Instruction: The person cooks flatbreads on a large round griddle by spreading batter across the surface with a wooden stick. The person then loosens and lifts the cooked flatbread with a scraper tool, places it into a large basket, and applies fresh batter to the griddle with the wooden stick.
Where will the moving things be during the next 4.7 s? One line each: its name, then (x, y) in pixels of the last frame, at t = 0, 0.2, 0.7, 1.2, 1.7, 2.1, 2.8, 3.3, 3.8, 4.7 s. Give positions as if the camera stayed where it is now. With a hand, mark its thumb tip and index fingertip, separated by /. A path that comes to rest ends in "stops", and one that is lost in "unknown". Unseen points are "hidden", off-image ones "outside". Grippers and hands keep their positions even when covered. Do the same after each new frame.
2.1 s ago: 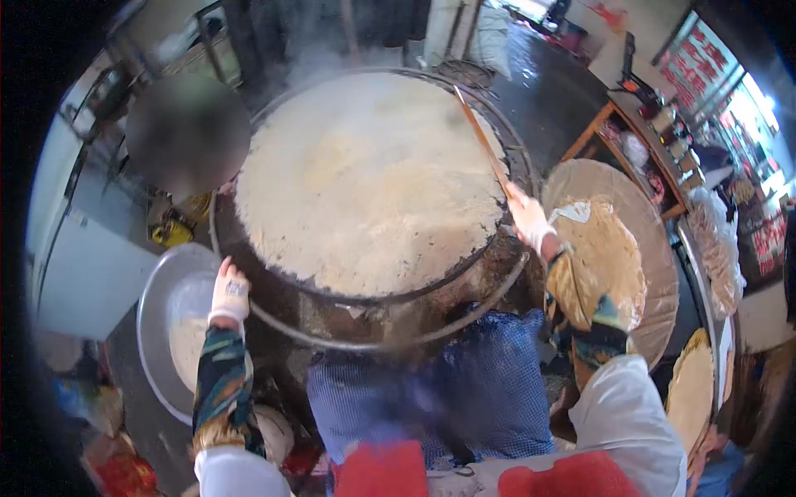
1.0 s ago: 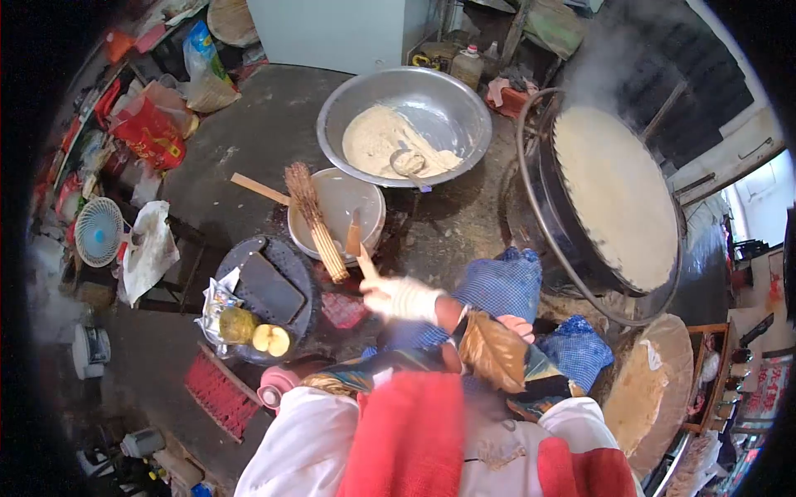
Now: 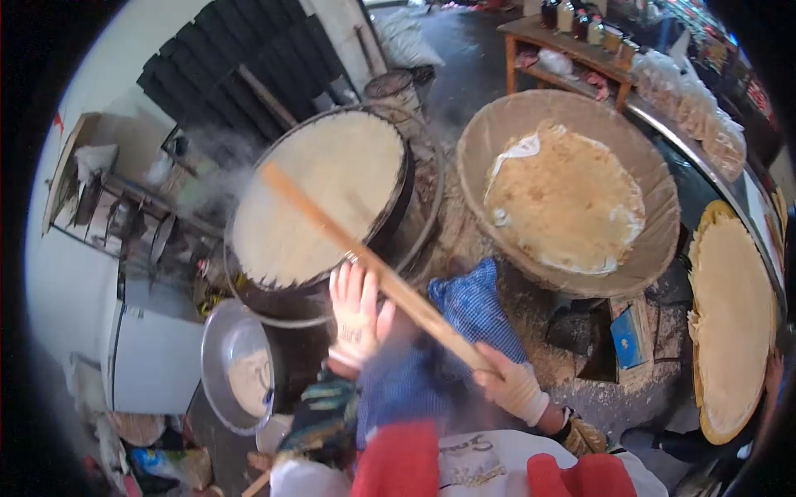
long flat wooden stick: (379, 273) (432, 236) (355, 226) (275, 306) (408, 238) (316, 252) (405, 209) (311, 230) (310, 294) (294, 294)
left hand: (392, 304)/(373, 269) (423, 245)/(412, 199) (356, 225)/(342, 198) (270, 311)/(250, 291) (413, 247)/(404, 200) (315, 249)/(303, 227) (395, 213)/(387, 166) (311, 225)/(296, 202) (306, 299)/(278, 267) (292, 297)/(267, 271)
right hand: (478, 375)/(479, 351) (502, 361)/(507, 326) (395, 275)/(396, 272) (319, 329)/(315, 316) (444, 350)/(454, 325) (361, 308)/(356, 295) (429, 318)/(440, 294) (348, 265)/(349, 257) (381, 350)/(373, 322) (350, 334)/(343, 312)

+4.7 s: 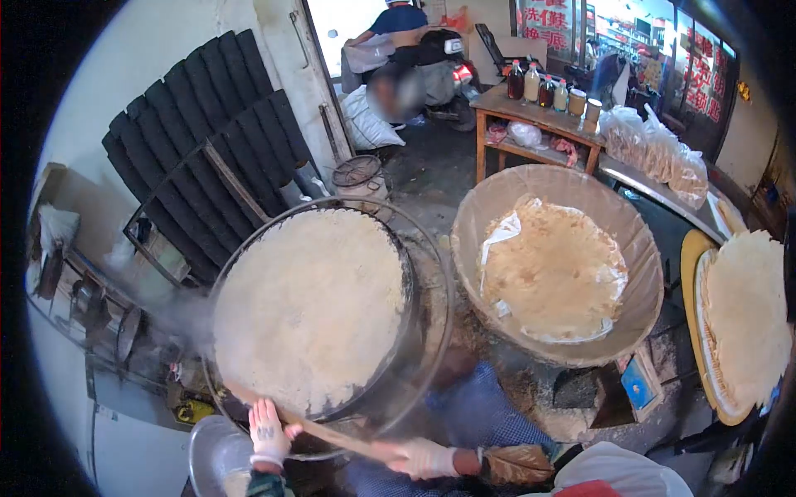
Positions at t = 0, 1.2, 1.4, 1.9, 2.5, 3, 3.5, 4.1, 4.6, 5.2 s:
long flat wooden stick: (313, 429) (338, 421) (321, 429) (347, 421) (409, 363) (297, 409) (403, 348) (297, 363) (337, 406) (309, 384)
left hand: (304, 426)/(268, 399) (313, 455)/(297, 442) (326, 454)/(317, 454) (420, 458)/(393, 439) (408, 368)/(386, 327) (293, 414)/(261, 388) (408, 368)/(377, 313) (292, 361)/(267, 334) (344, 415)/(300, 379) (309, 384)/(280, 356)
right hand: (392, 463)/(375, 441) (418, 463)/(404, 443) (419, 470)/(404, 447) (462, 471)/(446, 451) (479, 436)/(469, 420) (366, 439)/(351, 420) (469, 445)/(466, 422) (353, 400)/(345, 388) (442, 465)/(429, 440) (381, 432)/(366, 420)

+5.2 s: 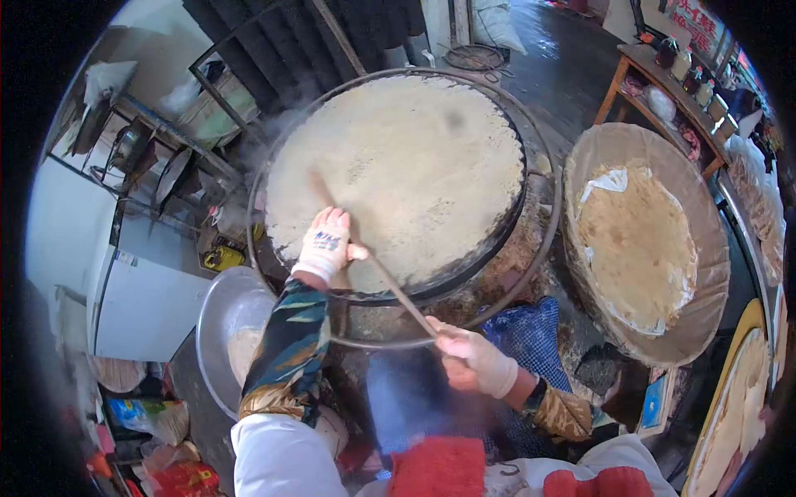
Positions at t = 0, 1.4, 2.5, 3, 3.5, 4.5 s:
long flat wooden stick: (373, 258) (441, 265) (368, 319) (398, 319) (491, 257) (492, 230)
left hand: (369, 258)/(345, 217) (438, 270)/(414, 203) (380, 351)/(366, 339) (444, 381)/(424, 351) (477, 254)/(470, 205) (482, 234)/(470, 172)
right hand: (443, 344)/(427, 323) (493, 382)/(498, 350) (464, 388)/(455, 357) (497, 413)/(491, 381) (531, 375)/(518, 354) (525, 368)/(533, 339)

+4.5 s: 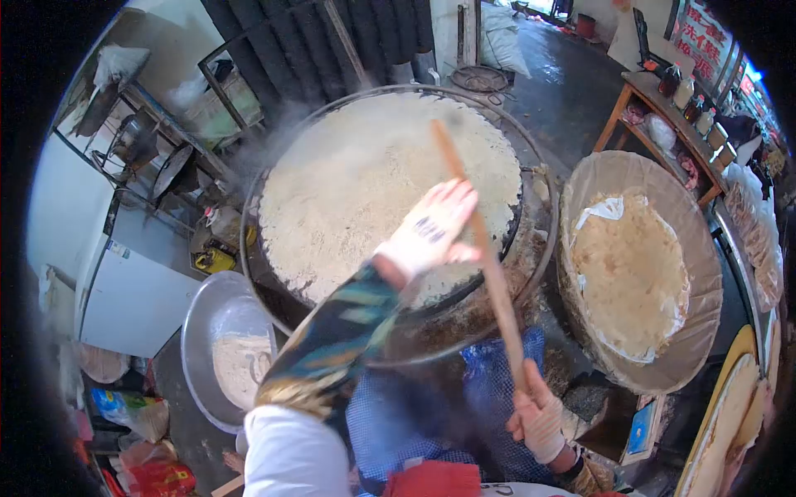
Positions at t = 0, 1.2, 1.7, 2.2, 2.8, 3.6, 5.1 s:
long flat wooden stick: (488, 255) (497, 218) (322, 429) (295, 478) stops
large round griddle with ring handle: (389, 209) (387, 213) (391, 188) stops
left hand: (476, 258)/(468, 195) (363, 367)/(351, 360) (447, 456)/(447, 440) outside outside/(581, 485) (691, 411)/(692, 408) outside/(627, 495)
right hand: (513, 395)/(521, 366) (533, 297)/(536, 271) (387, 475)/(368, 456) (327, 475)/(327, 465) (483, 408)/(472, 407) (630, 386)/(635, 386) outside

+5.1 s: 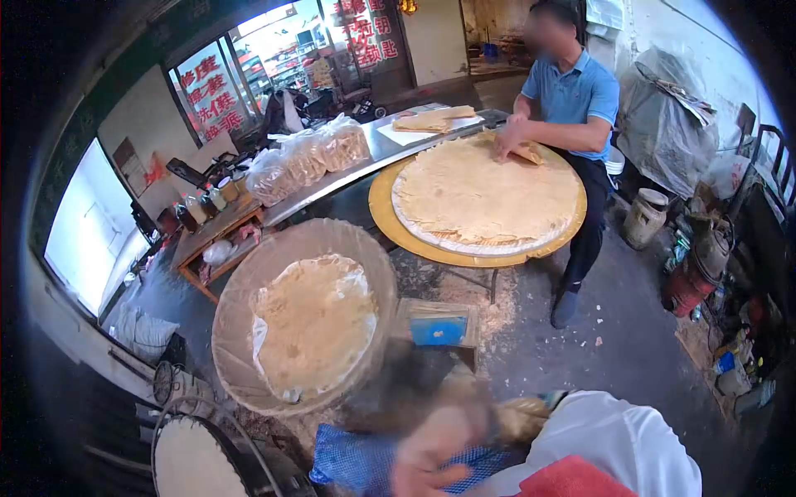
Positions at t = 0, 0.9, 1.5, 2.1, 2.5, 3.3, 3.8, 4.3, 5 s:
blue scraper: (438, 328) (429, 328) (379, 358) outside outside outside outside outside outside
large round griddle with ring handle: (203, 462) (203, 462) (203, 462) (203, 462) outside outside stops
large thin pale flatbread: (195, 462) (195, 462) (195, 462) (195, 462) (195, 462) (195, 462) (195, 462) (195, 462) outside
left hand: (375, 463)/(369, 441) outside outside outside outside outside outside outside outside
right hand: (410, 459)/(398, 488) (437, 352)/(432, 312) (383, 409)/(366, 401) outside outside outside outside outside outside

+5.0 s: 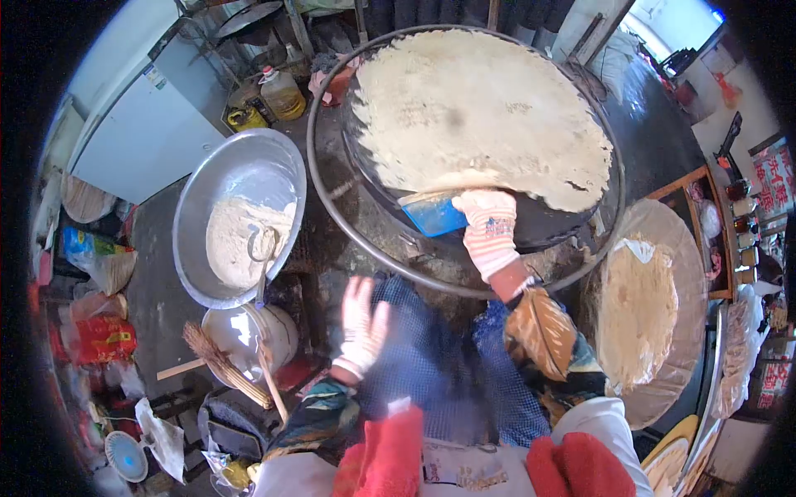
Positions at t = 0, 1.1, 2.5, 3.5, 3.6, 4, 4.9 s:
blue scraper: (438, 211) (399, 158) (405, 141) (534, 194) (544, 200) (583, 222) (493, 289)
large thin pale flatbread: (480, 118) (477, 110) (481, 97) (495, 102) (490, 105) (492, 132) (492, 132)
left hand: (382, 305)/(366, 278) (473, 350)/(474, 331) (443, 349)/(441, 318) (414, 326)/(404, 298) (413, 326)/(402, 297) (348, 254)/(333, 225) (356, 218)/(345, 211)
right hand: (460, 210)/(458, 204) (426, 166)/(422, 156) (428, 152)/(428, 138) (489, 99)/(489, 91) (500, 108)/(500, 99) (596, 219)/(594, 202) (526, 315)/(528, 292)

